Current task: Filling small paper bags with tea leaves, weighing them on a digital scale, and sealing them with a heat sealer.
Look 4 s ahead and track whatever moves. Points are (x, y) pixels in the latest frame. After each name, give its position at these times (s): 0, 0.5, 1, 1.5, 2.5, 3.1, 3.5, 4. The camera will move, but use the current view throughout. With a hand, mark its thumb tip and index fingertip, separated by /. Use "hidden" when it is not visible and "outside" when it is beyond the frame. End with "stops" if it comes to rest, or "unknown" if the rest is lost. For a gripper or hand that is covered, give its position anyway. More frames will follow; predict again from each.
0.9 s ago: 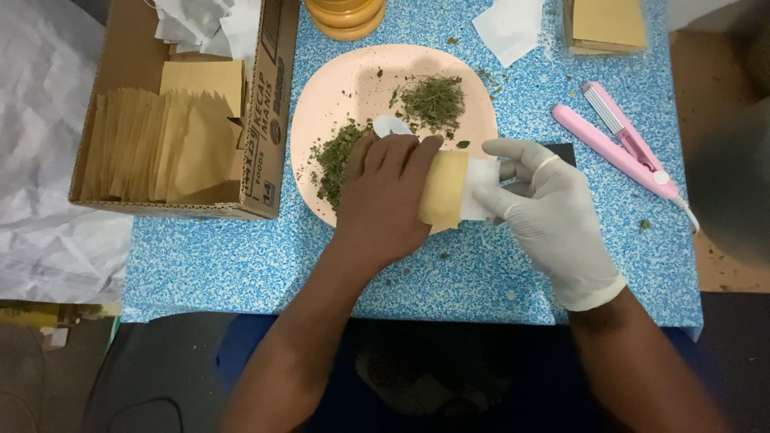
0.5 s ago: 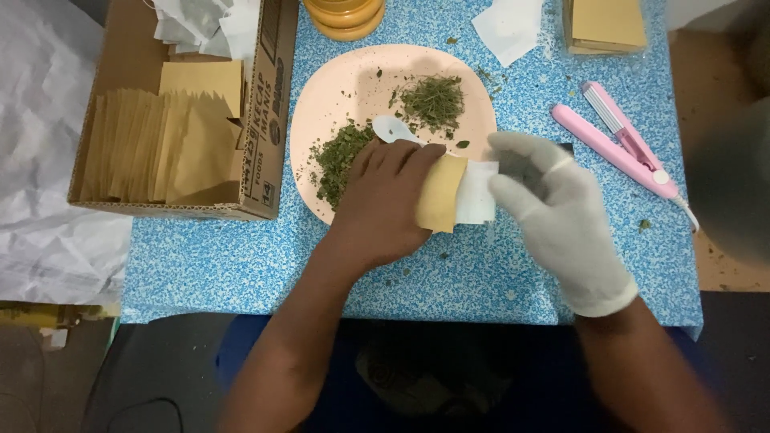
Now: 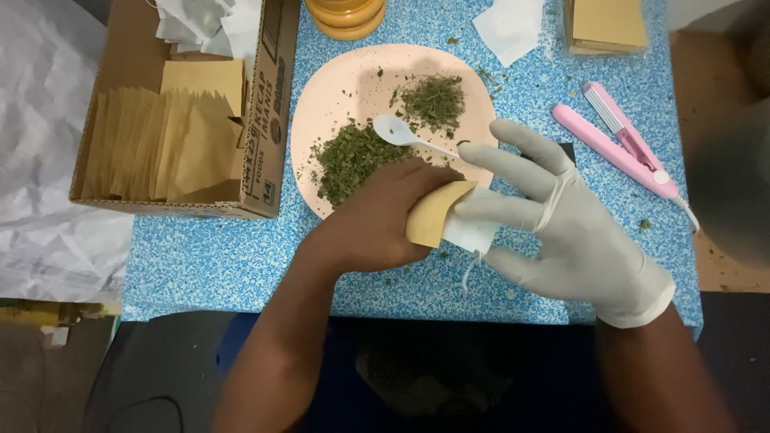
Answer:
brown paper pouch: (433, 214) (434, 225) (445, 249) (444, 249) (449, 227) (449, 200) (437, 233) (439, 237)
left hand: (437, 251)/(464, 180) (438, 263)/(470, 191) (447, 272)/(491, 215) (438, 269)/(489, 219) (404, 229)/(458, 177) (379, 209)/(426, 140) (427, 250)/(469, 182) (419, 257)/(464, 194)
right hand: (479, 235)/(461, 219) (461, 230)/(458, 219) (465, 248)/(492, 260) (468, 245)/(481, 252) (495, 226)/(517, 252) (493, 203)/(505, 223) (471, 217)/(460, 208) (453, 245)/(480, 237)

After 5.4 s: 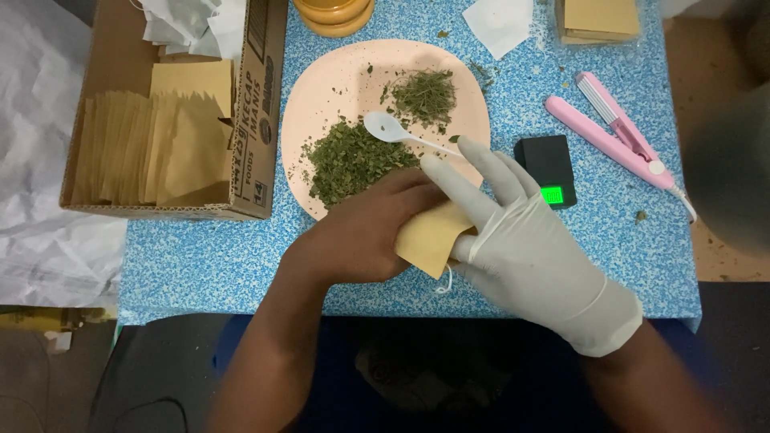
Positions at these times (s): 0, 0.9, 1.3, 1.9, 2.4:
brown paper pouch: (431, 237) (428, 217) (429, 220) (434, 227) (420, 209)
left hand: (411, 257)/(463, 195) (427, 247)/(451, 171) (417, 251)/(452, 176) (429, 256)/(461, 180) (419, 242)/(444, 165)
right hand: (449, 242)/(481, 244) (430, 272)/(451, 234) (448, 246)/(455, 247) (474, 232)/(474, 217) (448, 212)/(455, 215)

